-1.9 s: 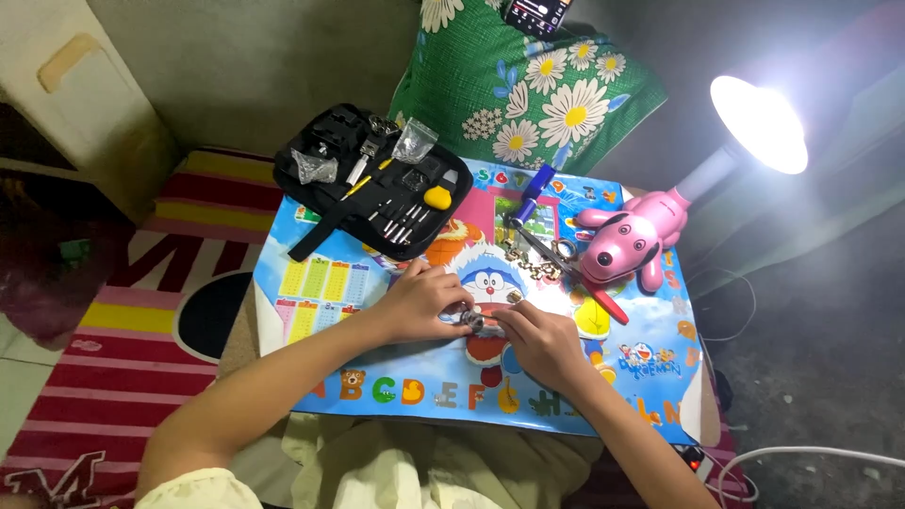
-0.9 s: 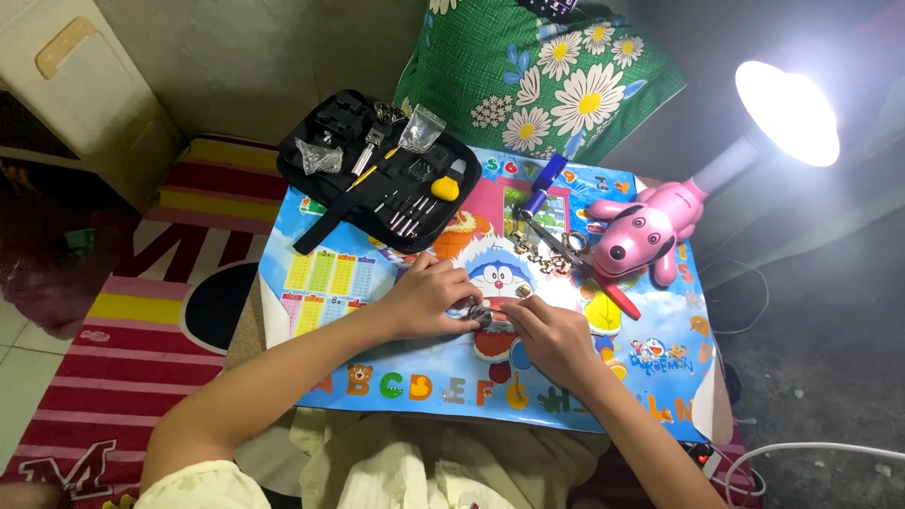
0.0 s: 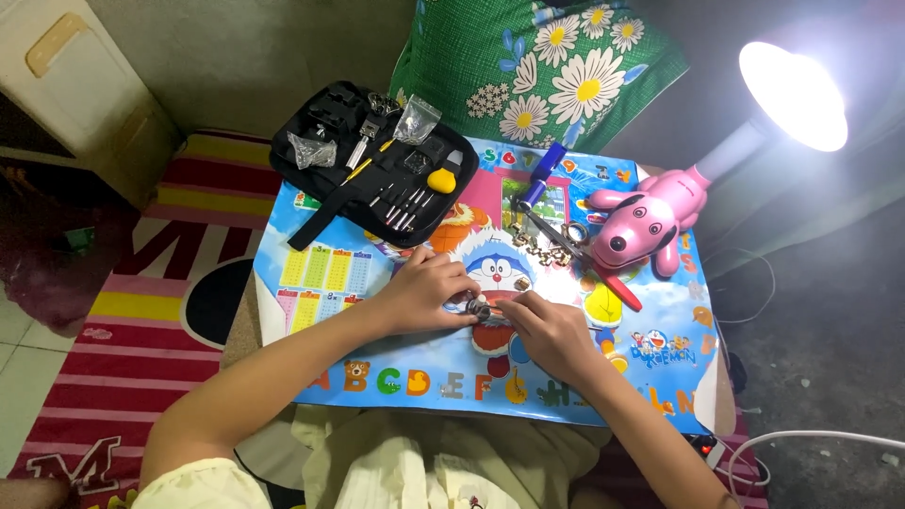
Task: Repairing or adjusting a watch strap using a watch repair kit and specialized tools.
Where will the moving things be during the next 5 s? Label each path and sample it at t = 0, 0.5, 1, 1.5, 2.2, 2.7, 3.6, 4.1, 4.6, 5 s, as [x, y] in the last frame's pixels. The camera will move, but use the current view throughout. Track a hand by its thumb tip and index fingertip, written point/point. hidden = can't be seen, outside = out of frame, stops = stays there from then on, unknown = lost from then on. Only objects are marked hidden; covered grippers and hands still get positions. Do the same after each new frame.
thin metal watch tool: [501, 311] [502, 312] [503, 312] [502, 311] [504, 312] [505, 313] [507, 311] [508, 308] [506, 309] [516, 295]
right hand: [508, 311]/[501, 303] [511, 309]/[501, 300] [510, 311]/[500, 301] [510, 310]/[502, 300] [517, 310]/[506, 301] [516, 310]/[511, 304] [513, 310]/[511, 302] [513, 310]/[512, 299] [512, 308]/[510, 301] [536, 296]/[526, 289]

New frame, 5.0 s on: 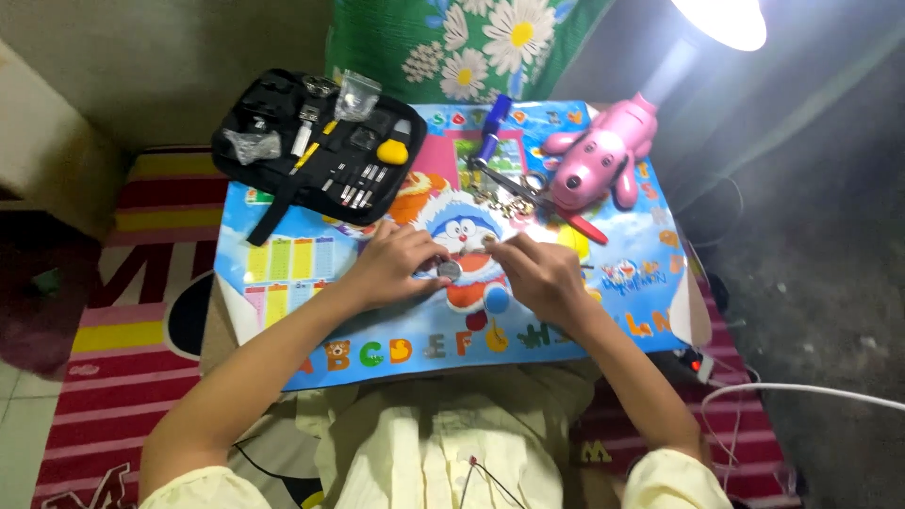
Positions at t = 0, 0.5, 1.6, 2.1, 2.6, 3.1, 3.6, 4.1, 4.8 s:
thin metal watch tool: [481, 252] [570, 303] [469, 280] [472, 274] [471, 276] [468, 274] hidden hidden hidden
right hand: [500, 249]/[489, 244] [559, 282]/[547, 276] [479, 271]/[474, 265] [477, 273]/[474, 265] [473, 271]/[472, 266] [469, 265]/[463, 258] [466, 270]/[461, 256] [467, 273]/[464, 266] [466, 272]/[466, 256]

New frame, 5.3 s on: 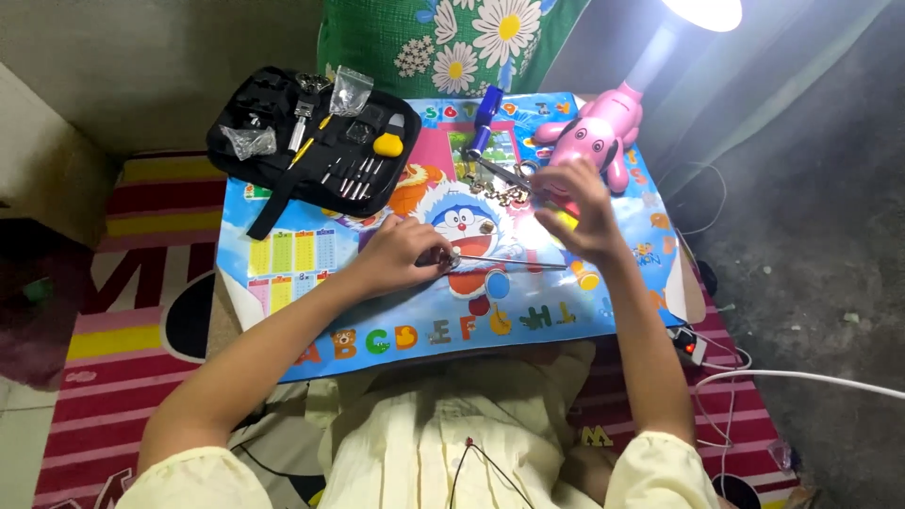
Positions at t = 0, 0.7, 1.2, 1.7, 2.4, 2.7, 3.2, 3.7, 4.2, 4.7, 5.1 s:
left hand: [444, 270]/[449, 249] [442, 270]/[452, 247] [449, 269]/[452, 245] [451, 271]/[455, 241] [449, 271]/[439, 253] [450, 269]/[425, 260] [450, 268]/[422, 264] [453, 267]/[423, 263] [450, 269]/[432, 249] [455, 271]/[434, 249] [446, 270]/[456, 214]
right hand: [533, 216]/[528, 182] [305, 212]/[236, 156] [442, 126]/[429, 3] [483, 272]/[457, 233] [469, 260]/[464, 254] [467, 255]/[465, 250] [468, 258]/[460, 250] [470, 257]/[463, 247] [471, 256]/[467, 248] [473, 254]/[466, 246] [478, 256]/[458, 252]

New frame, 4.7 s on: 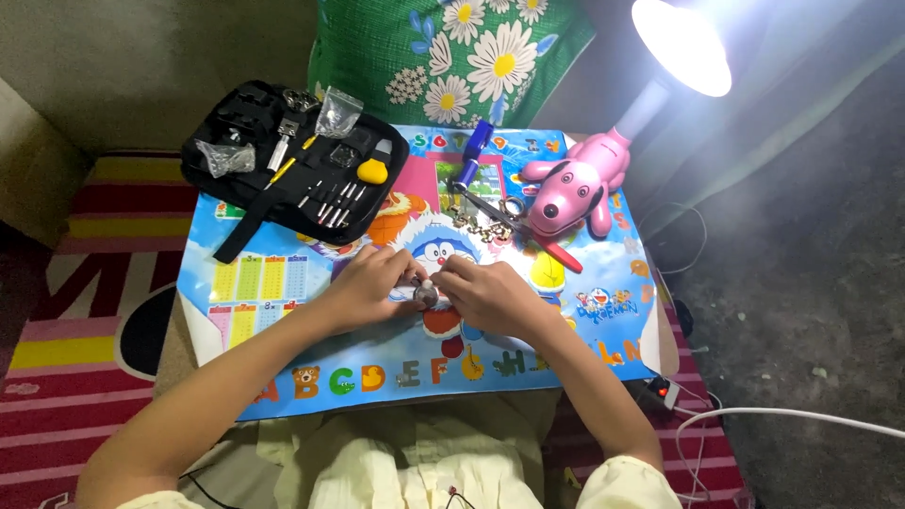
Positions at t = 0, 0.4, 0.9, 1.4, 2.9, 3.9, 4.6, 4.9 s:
left hand: [430, 306]/[410, 280] [422, 303]/[435, 247] [422, 303]/[435, 248] [421, 305]/[431, 263] [422, 304]/[428, 239] [424, 306]/[431, 244] [417, 301]/[433, 253] [417, 304]/[430, 255]

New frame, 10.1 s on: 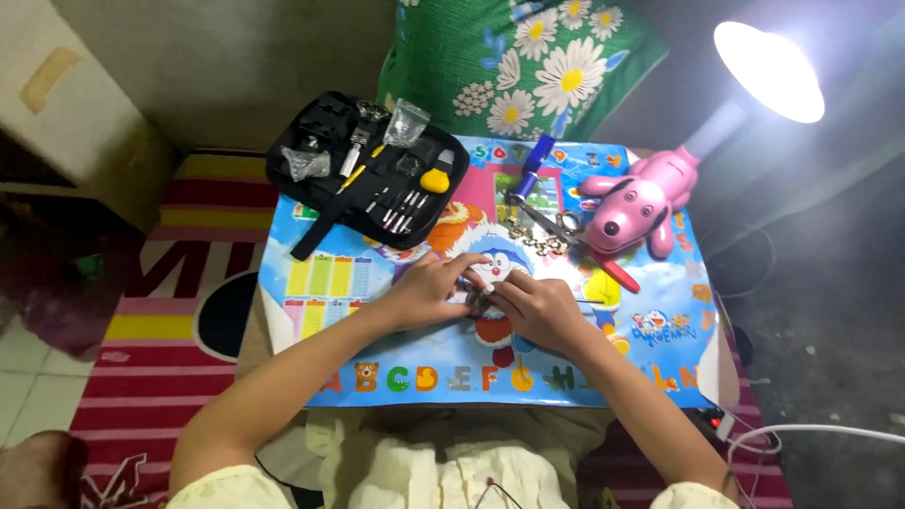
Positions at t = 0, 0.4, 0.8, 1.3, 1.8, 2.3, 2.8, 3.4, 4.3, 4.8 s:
left hand: [471, 311]/[488, 261] [471, 309]/[488, 262] [468, 308]/[487, 260] [467, 311]/[485, 262] [506, 367]/[509, 338] unknown

